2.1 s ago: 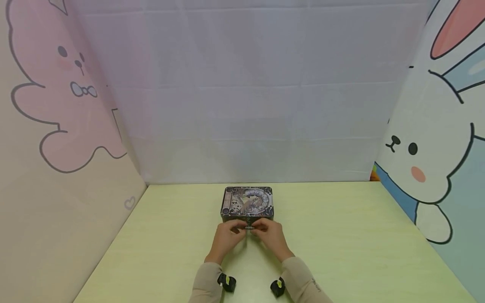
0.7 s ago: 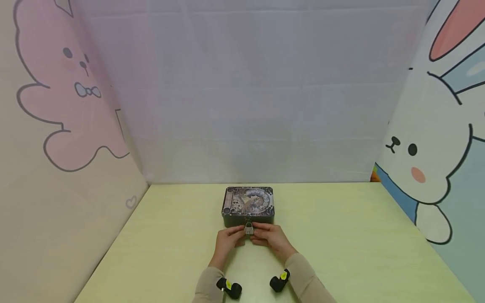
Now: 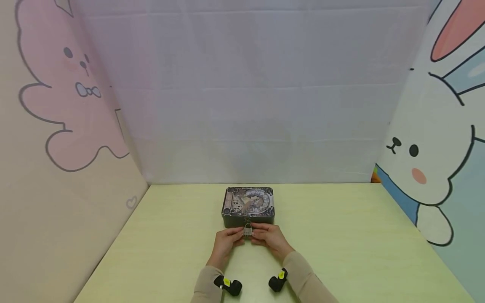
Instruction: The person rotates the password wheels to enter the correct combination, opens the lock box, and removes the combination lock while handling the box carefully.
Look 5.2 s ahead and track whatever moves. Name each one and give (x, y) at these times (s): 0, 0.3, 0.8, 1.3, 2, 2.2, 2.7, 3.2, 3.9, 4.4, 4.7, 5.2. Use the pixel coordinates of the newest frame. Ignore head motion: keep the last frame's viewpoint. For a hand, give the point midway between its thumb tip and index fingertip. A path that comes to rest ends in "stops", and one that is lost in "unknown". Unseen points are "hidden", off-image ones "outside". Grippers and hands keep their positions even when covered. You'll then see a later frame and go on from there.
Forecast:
small silver combination padlock: (248, 231) (248, 231) (247, 232) (245, 232) (245, 231) (245, 231) (248, 231) (253, 231) (266, 238) (273, 246) (276, 251) (278, 263)
left hand: (242, 231) (242, 232) (242, 232) (240, 233) (239, 230) (239, 229) (241, 228) (247, 229) (260, 238) (268, 246) (270, 253) (273, 264)
right hand: (251, 229) (251, 229) (251, 230) (250, 231) (250, 231) (250, 231) (252, 231) (257, 232) (270, 237) (278, 244) (280, 250) (282, 260)

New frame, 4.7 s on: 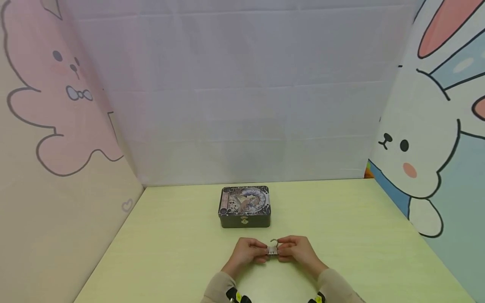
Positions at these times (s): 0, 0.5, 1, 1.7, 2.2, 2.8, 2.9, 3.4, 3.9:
small silver combination padlock: (273, 249) (276, 261) (278, 272) (282, 288) (284, 294) (284, 296) stops
left hand: (267, 251) (270, 261) (273, 273) (276, 289) (278, 295) stops
right hand: (277, 247) (280, 258) (282, 268) (286, 284) (287, 290) stops

